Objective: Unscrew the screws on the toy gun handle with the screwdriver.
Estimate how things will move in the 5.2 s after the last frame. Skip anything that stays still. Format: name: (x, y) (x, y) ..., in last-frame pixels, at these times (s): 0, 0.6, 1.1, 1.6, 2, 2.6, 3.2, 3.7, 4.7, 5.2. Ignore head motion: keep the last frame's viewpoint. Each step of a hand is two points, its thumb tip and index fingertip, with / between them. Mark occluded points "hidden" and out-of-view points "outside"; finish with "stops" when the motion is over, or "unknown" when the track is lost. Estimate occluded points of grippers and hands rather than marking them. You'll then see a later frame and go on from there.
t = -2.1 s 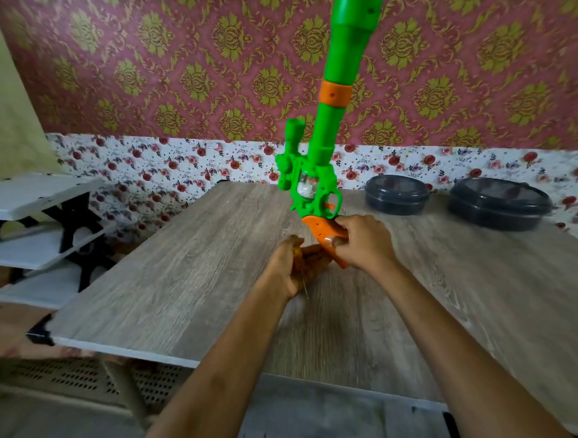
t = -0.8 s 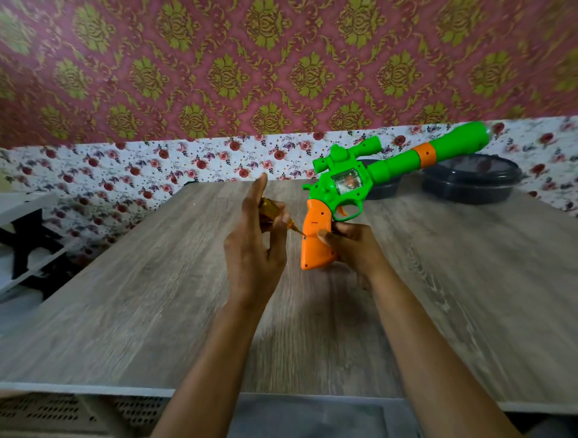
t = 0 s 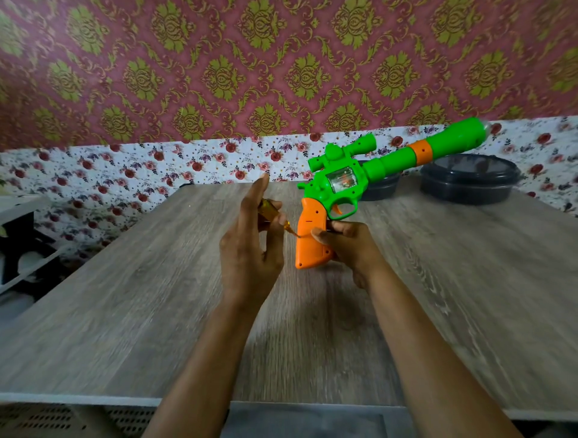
green and orange toy gun: (344, 179) (344, 180) (341, 178) (340, 180) (342, 181) (341, 182) (340, 183) (340, 183) (339, 182) (289, 172)
yellow-handled screwdriver: (278, 219) (279, 222) (284, 218) (284, 221) (285, 219) (286, 217) (280, 224) (285, 223) (264, 224) (265, 276)
left hand: (279, 211)/(262, 173) (292, 217)/(272, 195) (279, 212)/(269, 174) (283, 209)/(278, 190) (277, 207)/(273, 183) (273, 209)/(278, 180) (276, 203)/(271, 181) (282, 206)/(267, 195) (248, 193)/(234, 190) (274, 242)/(282, 246)
right hand: (313, 230)/(310, 218) (313, 231)/(311, 220) (311, 233)/(308, 228) (313, 233)/(310, 228) (314, 233)/(310, 226) (313, 232)/(310, 228) (313, 232)/(308, 227) (313, 233)/(309, 229) (311, 233)/(309, 228) (290, 239)/(295, 224)

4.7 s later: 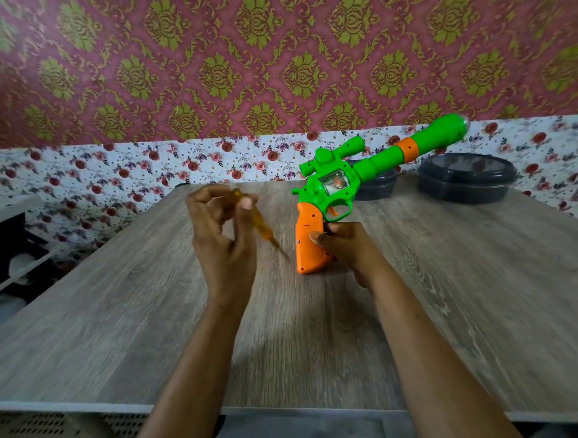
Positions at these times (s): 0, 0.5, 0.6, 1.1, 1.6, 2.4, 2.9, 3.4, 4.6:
green and orange toy gun: (337, 182) (287, 171) (263, 182) (253, 187) (322, 168) (327, 181) (327, 181) (333, 184) (336, 184)
yellow-handled screwdriver: (261, 225) (261, 277) (265, 279) (265, 284) (246, 228) (240, 226) (223, 181) (196, 241) (203, 252)
orange battery cover: (308, 253) hidden hidden hidden (300, 244) (295, 247) (296, 246) (298, 247) (300, 254)
left hand: (244, 194)/(230, 191) (271, 243)/(280, 246) (277, 249)/(286, 247) (282, 254)/(289, 250) (257, 250)/(260, 246) (246, 230)/(242, 232) (235, 186)/(231, 184) (209, 242)/(212, 230) (300, 269)/(296, 245)
right hand: (309, 234)/(307, 228) (288, 240)/(292, 224) (285, 239)/(285, 219) (287, 239)/(284, 216) (300, 232)/(309, 230) (299, 234)/(303, 223) (299, 233)/(299, 227) (302, 234)/(301, 228) (305, 243)/(300, 235)

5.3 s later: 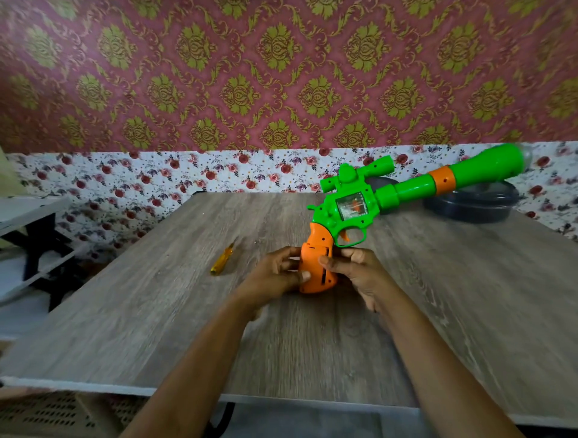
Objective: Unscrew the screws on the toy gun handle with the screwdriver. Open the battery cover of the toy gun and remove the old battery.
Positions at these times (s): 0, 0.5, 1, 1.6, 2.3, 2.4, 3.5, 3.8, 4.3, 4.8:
green and orange toy gun: (354, 205) (355, 203) (362, 204) (363, 203) (363, 205) (363, 205) (363, 209) (363, 208) (367, 209) (363, 206)
yellow-handled screwdriver: (223, 258) (223, 258) (223, 258) (223, 258) (223, 258) (223, 258) (302, 232) (314, 240) (328, 262) (324, 256)
orange battery cover: (312, 267) (296, 260) (283, 239) (289, 246) stops
left hand: (310, 272)/(315, 251) (292, 255)/(288, 248) (270, 242)/(278, 238) (310, 259)/(314, 246) (316, 277)/(322, 263) (316, 278)/(322, 263) (293, 226)/(289, 206) (312, 237)/(302, 220) (349, 270)/(322, 255) (343, 256)/(330, 240)
right hand: (316, 260)/(315, 249) (320, 261)/(318, 249) (326, 257)/(325, 248) (326, 255)/(325, 247) (356, 223)/(345, 221) (353, 223)/(346, 222) (352, 225)/(343, 227) (353, 223)/(343, 223) (346, 228)/(339, 224) (340, 234)/(339, 223)

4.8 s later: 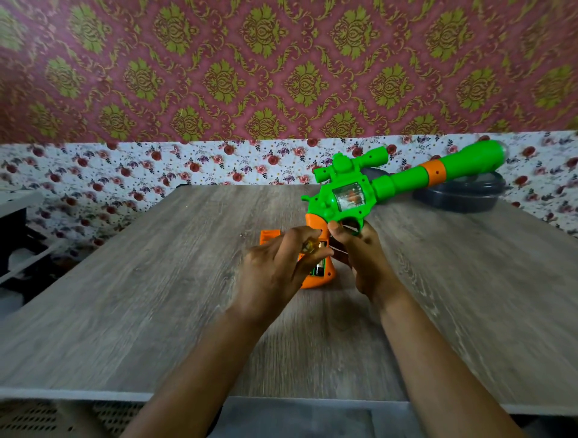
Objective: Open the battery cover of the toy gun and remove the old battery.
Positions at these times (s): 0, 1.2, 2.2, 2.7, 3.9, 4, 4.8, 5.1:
green and orange toy gun: (351, 195) (349, 202) (344, 204) (355, 200) (368, 200) (365, 201) (356, 199) (355, 201)
yellow-handled screwdriver: (310, 246) (269, 240) (264, 240) (258, 221) (241, 281) (242, 281) (250, 221) (283, 226)
black and gold AA battery: (321, 266) (316, 259) (315, 255) (318, 251) (284, 252) (285, 249) (280, 248) (280, 248)
black and gold AA battery: hidden (306, 260) (303, 263) (307, 255) (316, 249) (316, 251) (314, 257) (315, 259)
left hand: (330, 246)/(316, 229) (254, 219)/(262, 233) (245, 218)/(247, 229) (280, 215)/(270, 209) (283, 247)/(271, 252) (279, 256)/(273, 253) (249, 202)/(246, 187) (271, 210)/(262, 186)
right hand: (328, 224)/(327, 214) (324, 226)/(329, 219) (320, 228)/(324, 224) (327, 222)/(332, 214) (338, 219)/(345, 212) (336, 220)/(342, 213) (332, 221)/(334, 215) (331, 225)/(330, 219)

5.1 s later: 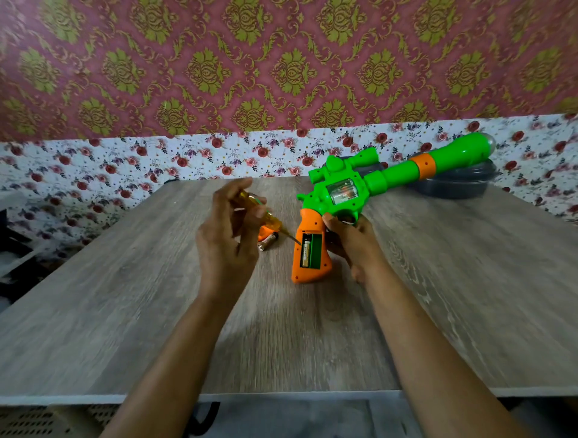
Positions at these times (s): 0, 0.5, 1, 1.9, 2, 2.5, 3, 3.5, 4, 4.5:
green and orange toy gun: (345, 191) (351, 195) (347, 196) (358, 198) (360, 199) (365, 201) (360, 188) (366, 183) (362, 175) (293, 187)
yellow-handled screwdriver: (269, 218) (287, 235) (270, 236) (299, 260) (294, 255) (265, 228) (297, 236) (260, 224) (265, 219) (274, 274)
black and gold AA battery: (306, 251) (310, 250) (310, 252) (317, 249) (317, 248) (316, 244) (315, 243) (274, 227) (277, 235) hidden
left hand: (257, 202)/(247, 177) (290, 225)/(282, 200) (257, 217)/(258, 201) (307, 270)/(313, 263) (311, 286)/(322, 284) (265, 225)/(252, 201) (321, 249)/(299, 247) (281, 230)/(262, 232) (275, 222)/(269, 234) (302, 233)/(312, 237)
right hand: (322, 216)/(321, 210) (329, 217)/(329, 210) (325, 216)/(328, 213) (332, 218)/(333, 217) (335, 220)/(337, 218) (338, 218)/(342, 217) (334, 211)/(344, 206) (339, 207)/(351, 198) (333, 199)/(349, 190) (288, 213)/(311, 190)

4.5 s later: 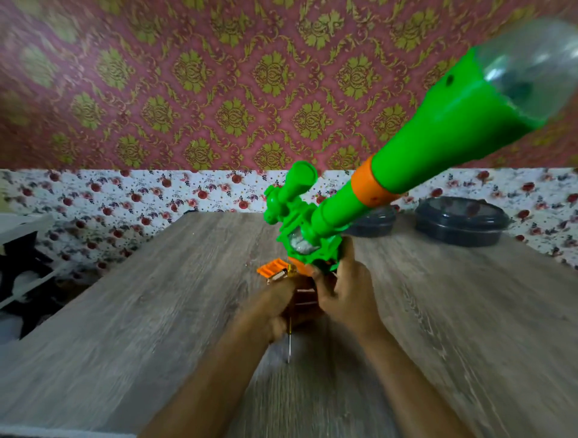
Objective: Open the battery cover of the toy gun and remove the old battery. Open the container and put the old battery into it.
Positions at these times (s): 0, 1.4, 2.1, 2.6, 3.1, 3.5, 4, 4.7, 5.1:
green and orange toy gun: (312, 233) (351, 232) (348, 239) (354, 261) (354, 287) (355, 289) (343, 281) stops
yellow-handled screwdriver: (290, 316) (247, 237) (227, 265) (214, 282) (214, 282) (214, 282) (214, 282) hidden hidden
left hand: (316, 275)/(327, 281) (249, 235)/(251, 219) (216, 282)/(214, 272) (327, 316)/(318, 284) (316, 342)/(314, 313) (304, 334)/(306, 316) (325, 299)/(319, 282) (470, 242)/(468, 220) (468, 237)/(472, 214)
right hand: (306, 258)/(328, 236) (330, 258)/(335, 249) (330, 261)/(331, 256) (328, 276)/(331, 277) (334, 313)/(341, 310) (355, 323)/(374, 292) (396, 313)/(408, 280) (523, 286)/(544, 265) (520, 289)/(539, 273)

